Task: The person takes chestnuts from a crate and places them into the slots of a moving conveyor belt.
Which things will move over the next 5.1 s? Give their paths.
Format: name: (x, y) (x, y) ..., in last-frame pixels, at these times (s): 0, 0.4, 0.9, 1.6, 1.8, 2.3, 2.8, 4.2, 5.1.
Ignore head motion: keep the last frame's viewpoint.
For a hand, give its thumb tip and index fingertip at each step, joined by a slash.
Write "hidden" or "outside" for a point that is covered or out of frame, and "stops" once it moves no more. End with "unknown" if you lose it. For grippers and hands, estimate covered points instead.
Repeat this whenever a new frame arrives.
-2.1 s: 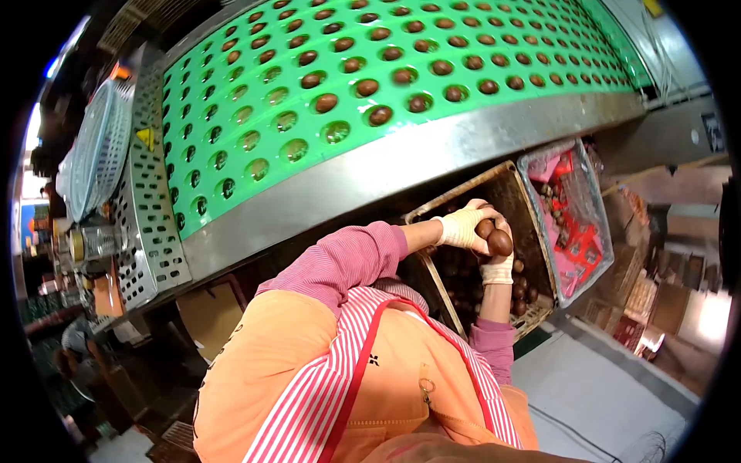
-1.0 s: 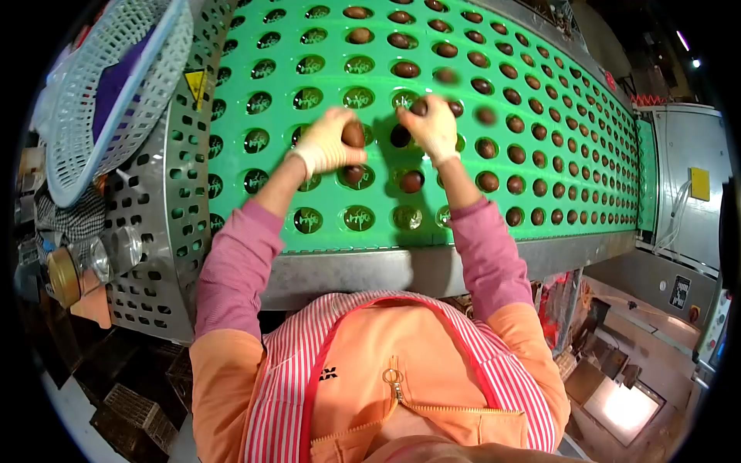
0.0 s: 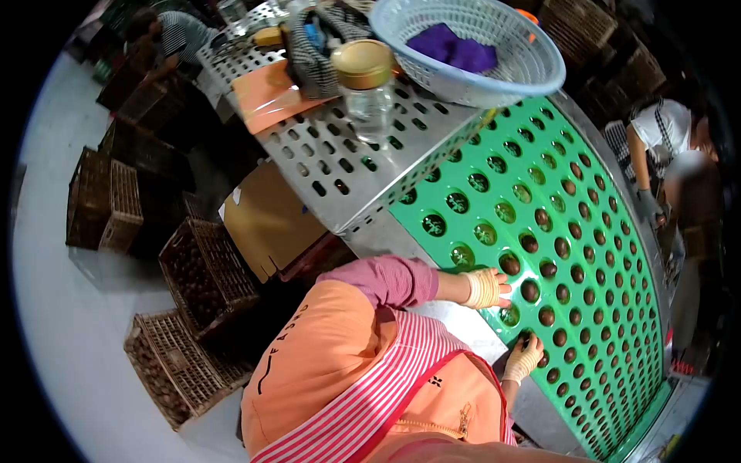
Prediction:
brown chestnut: (526, 340) (531, 290) (525, 244) hidden hidden hidden hidden hidden hidden
handful of brown chestnuts: hidden hidden hidden hidden hidden hidden hidden (469, 439) (462, 213)
handful of brown chestnuts: hidden hidden hidden hidden hidden hidden hidden (454, 441) (487, 230)
left hand: (486, 303)/(504, 303) (480, 290)/(486, 283) (478, 293)/(482, 287) (482, 289)/(489, 271) (509, 368)/(523, 356) (463, 428)/(470, 422) (442, 428)/(461, 420) (461, 440)/(477, 431) (462, 217)/(474, 195)
right hand: (521, 341)/(532, 333) (536, 286)/(545, 268) (527, 249)/(533, 235) (481, 374)/(495, 369) (468, 437)/(476, 436) (454, 446)/(446, 439) (452, 436)/(445, 423) (472, 449)/(466, 441) (486, 237)/(503, 224)

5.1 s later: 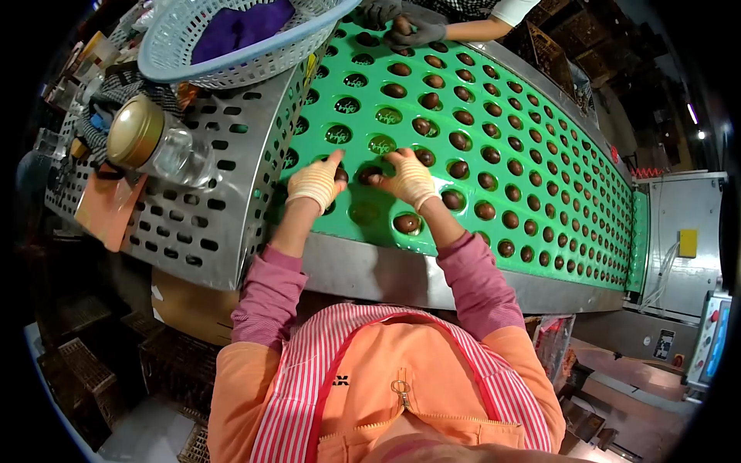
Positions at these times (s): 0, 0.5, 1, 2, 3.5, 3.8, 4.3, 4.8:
handful of brown chestnuts: (337, 176) (342, 136) hidden hidden hidden hidden hidden hidden
handful of brown chestnuts: (373, 175) (370, 112) hidden hidden hidden hidden hidden hidden
handful of brown chestnuts: hidden hidden hidden hidden hidden (482, 372) (546, 269) hidden
brown chestnut: hidden hidden hidden hidden hidden (478, 366) (569, 299) (574, 264)
left hand: (339, 180)/(338, 151) (346, 138)/(351, 127) (380, 152)/(389, 145) (477, 286)/(483, 254) (463, 373)/(457, 360) (482, 375)/(476, 367) (545, 278)/(545, 261) (522, 243)/(531, 230)
right hand: (375, 182)/(385, 158) (378, 128)/(366, 112) (417, 110)/(420, 96) (452, 301)/(464, 285) (467, 375)/(470, 360) (472, 370)/(480, 361) (566, 295)/(569, 292) (574, 262)/(580, 252)

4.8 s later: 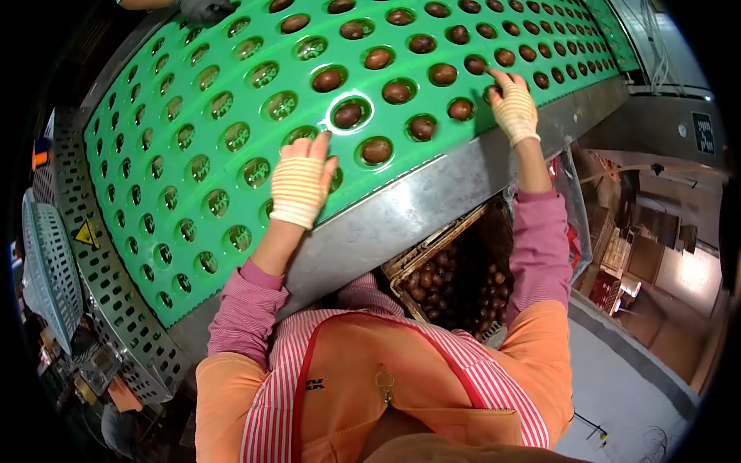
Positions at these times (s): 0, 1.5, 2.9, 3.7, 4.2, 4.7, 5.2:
handful of brown chestnuts: hidden hidden (470, 296) (202, 206) (169, 128) hidden hidden
handful of brown chestnuts: hidden hidden (473, 313) (242, 150) (207, 111) hidden hidden
left hand: (330, 161)/(327, 132) (420, 311)/(441, 283) (451, 327)/(473, 283) (200, 216)/(202, 187) (174, 138)/(161, 118) (253, 71)/(261, 43) (199, 196)/(203, 176)
right hand: (491, 91)/(492, 68) (446, 339)/(465, 318) (467, 310)/(468, 292) (235, 173)/(233, 143) (211, 118)/(199, 107) (233, 259)/(220, 240) (220, 146)/(234, 132)

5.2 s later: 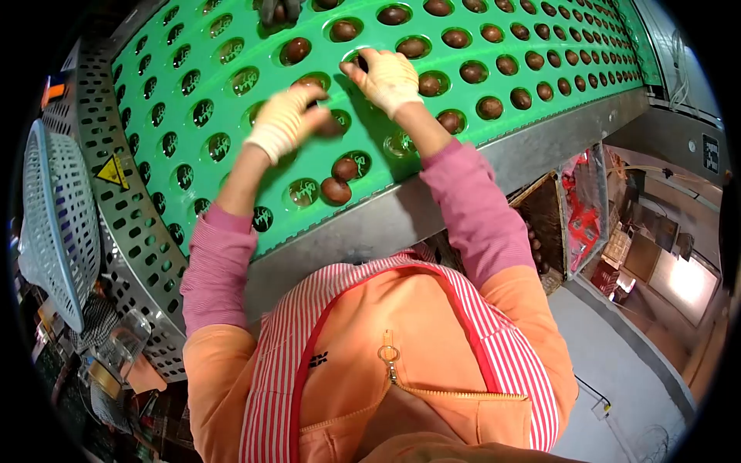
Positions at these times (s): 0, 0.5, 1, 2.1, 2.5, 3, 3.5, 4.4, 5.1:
handful of brown chestnuts: hidden hidden hidden hidden hidden (487, 264) (529, 257) (239, 179) (240, 179)
handful of brown chestnuts: hidden hidden hidden hidden hidden (500, 288) (536, 260) (267, 108) hidden
left hand: (320, 114)/(325, 94) (333, 130)/(322, 108) (312, 131)/(309, 110) (511, 252)/(533, 251) (487, 238)/(494, 237) (494, 283)/(486, 265) (535, 275)/(533, 246) (220, 156)/(231, 152) (248, 183)/(243, 168)
right hand: (352, 67)/(364, 60) (336, 201)/(336, 186) (377, 120)/(374, 102) (490, 275)/(497, 257) (484, 284)/(487, 267) (494, 290)/(486, 281) (539, 260)/(533, 244) (261, 133)/(269, 103) (309, 92)/(289, 77)

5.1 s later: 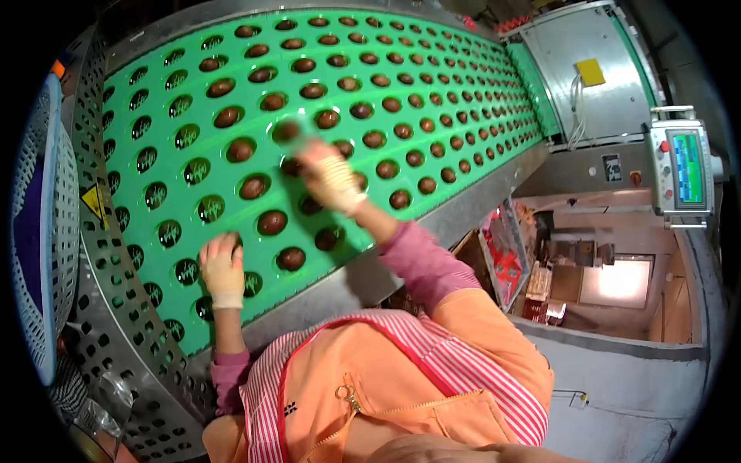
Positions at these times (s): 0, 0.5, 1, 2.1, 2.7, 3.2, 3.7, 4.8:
handful of brown chestnuts: hidden hidden hidden hidden hidden hidden (444, 295) (188, 279)
left hand: (238, 248)/(235, 233) (285, 244)/(285, 226) (362, 190)/(371, 173) (437, 289)/(433, 287) (431, 288)/(428, 284) (435, 295)/(431, 289) (446, 302)/(443, 293) (191, 282)/(182, 263)
right hand: (308, 170)/(296, 154) (368, 228)/(364, 214) (465, 285)/(466, 279) (453, 321)/(455, 308) unknown

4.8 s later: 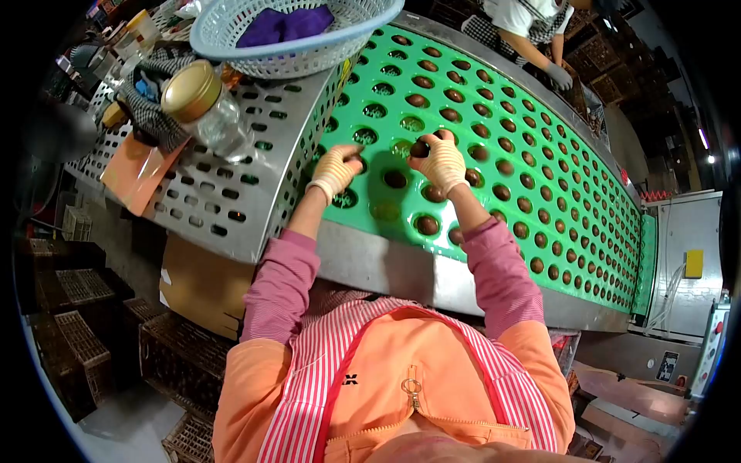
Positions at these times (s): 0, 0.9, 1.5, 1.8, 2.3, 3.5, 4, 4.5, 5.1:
handful of brown chestnuts: (424, 147) (371, 108) hidden hidden hidden hidden hidden hidden hidden
handful of brown chestnuts: hidden hidden hidden hidden hidden hidden hidden (569, 390) (514, 254)
handful of brown chestnuts: hidden hidden hidden hidden hidden hidden (510, 402) (567, 397) (555, 266)
left hand: (359, 166)/(362, 152) (371, 145)/(370, 134) (409, 189)/(412, 168) (523, 251)/(529, 222) (568, 387)/(573, 380) (509, 410)/(509, 400) (514, 411)/(510, 399) (576, 394)/(573, 391) (533, 260)/(518, 243)
right hand: (413, 161)/(423, 146) (374, 120)/(365, 109) (441, 224)/(444, 207) (511, 302)/(521, 289) (541, 409)/(542, 405) (514, 407)/(515, 398) (507, 408)/(512, 395) (567, 400)/(571, 386) (550, 282)/(553, 261)

